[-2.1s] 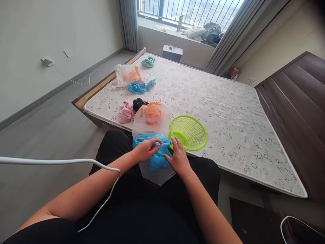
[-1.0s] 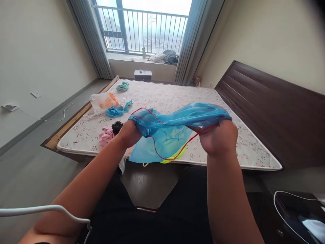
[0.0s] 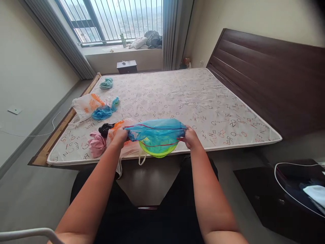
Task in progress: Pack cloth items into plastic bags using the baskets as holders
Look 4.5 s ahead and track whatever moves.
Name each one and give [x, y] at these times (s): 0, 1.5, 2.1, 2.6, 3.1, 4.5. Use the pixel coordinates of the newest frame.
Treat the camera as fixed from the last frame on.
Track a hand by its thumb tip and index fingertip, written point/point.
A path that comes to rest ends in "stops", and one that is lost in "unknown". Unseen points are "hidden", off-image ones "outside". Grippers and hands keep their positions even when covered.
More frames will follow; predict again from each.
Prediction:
blue plastic bag with red drawstring: [156, 133] [159, 141] [158, 149] [157, 152] [157, 146] [158, 150]
green plastic basket: [158, 144] [158, 144] [158, 153] [157, 154] [155, 146] [143, 153]
right hand: [182, 127]/[181, 125] [180, 132]/[180, 128] [173, 133]/[173, 134] unknown

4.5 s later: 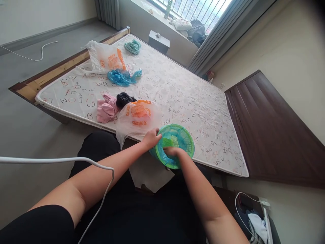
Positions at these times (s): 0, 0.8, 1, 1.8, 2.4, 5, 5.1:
blue plastic bag with red drawstring: [174, 145] [174, 147] [174, 145] [173, 146] [173, 145] [181, 137] [183, 135]
green plastic basket: [175, 146] [175, 146] [175, 145] [174, 146] [173, 144] [182, 135] [182, 135]
left hand: [160, 134]/[158, 135] [161, 136]/[160, 135] [160, 135]/[159, 135] [161, 135]/[160, 135] [163, 133]/[159, 132] [135, 102]/[133, 95] [131, 100]/[130, 95]
right hand: [161, 154]/[160, 152] [167, 132]/[167, 133] [166, 148]/[166, 146] [175, 139]/[171, 137] [191, 149]/[190, 152] [171, 126]/[173, 128] [182, 135]/[182, 136]

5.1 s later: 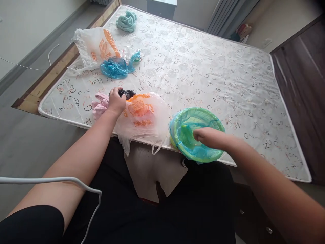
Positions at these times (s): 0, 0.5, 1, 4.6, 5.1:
green plastic basket: [197, 135] [197, 135] [197, 135] [190, 137] [191, 136]
black cloth: [126, 94] [138, 106] [156, 123] [191, 139] [191, 139]
right hand: [195, 135]/[196, 137] [226, 204]/[220, 201] [204, 199]/[212, 184] [210, 149]/[210, 138] [222, 154]/[223, 151]

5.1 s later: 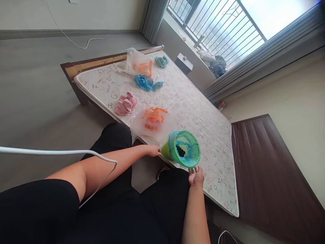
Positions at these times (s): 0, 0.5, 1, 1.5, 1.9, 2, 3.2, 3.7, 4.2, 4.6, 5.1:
blue plastic bag with red drawstring: [184, 148] [184, 151] [190, 154] [183, 153] [180, 151] [180, 150] [179, 152] [178, 156] [176, 155] stops
green plastic basket: [181, 149] [182, 151] [185, 152] [182, 151] [181, 149] [181, 149] [179, 151] [179, 155] [177, 153] stops
black cloth: [181, 151] [181, 151] [178, 150] [176, 149] [175, 147] [175, 147] [174, 148] [176, 151] stops
left hand: [160, 155]/[159, 155] [160, 157]/[159, 156] [167, 159]/[166, 156] [169, 153]/[165, 155] [171, 155]/[168, 158] [170, 153]/[167, 156] [167, 150]/[163, 153] [165, 150]/[162, 153] [163, 146]/[161, 149] [165, 145]/[161, 148] [166, 146]/[162, 148]
right hand: [198, 165]/[198, 165] [191, 164]/[192, 162] [185, 169]/[186, 163] [175, 165]/[177, 161] [172, 159]/[172, 156] [171, 157]/[170, 155] [175, 165]/[173, 162] unknown

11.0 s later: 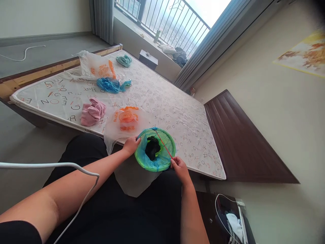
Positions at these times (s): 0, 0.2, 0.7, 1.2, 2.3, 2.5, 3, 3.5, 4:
blue plastic bag with red drawstring: [154, 150] [154, 150] [154, 149] [154, 148] [155, 150] [155, 150] [158, 150] [163, 150] [164, 147]
green plastic basket: [155, 149] [155, 149] [155, 147] [155, 147] [155, 149] [155, 149] [158, 149] [163, 148] [164, 145]
black cloth: [152, 148] [152, 148] [152, 147] [152, 146] [153, 148] [153, 148] [154, 148] [158, 148] [159, 144]
left hand: [141, 138]/[141, 140] [140, 138]/[140, 140] [140, 137]/[140, 139] [140, 136]/[141, 138] [140, 137]/[141, 140] [140, 137]/[141, 139] [145, 136]/[143, 141] [150, 145]/[149, 147] [150, 143]/[146, 144]
right hand: [170, 159]/[171, 161] [171, 159]/[171, 162] [171, 160]/[168, 157] [171, 161]/[170, 160] [175, 157]/[176, 157] [174, 157]/[175, 157] [174, 158]/[178, 159] [177, 160]/[181, 161] [178, 158]/[179, 156]

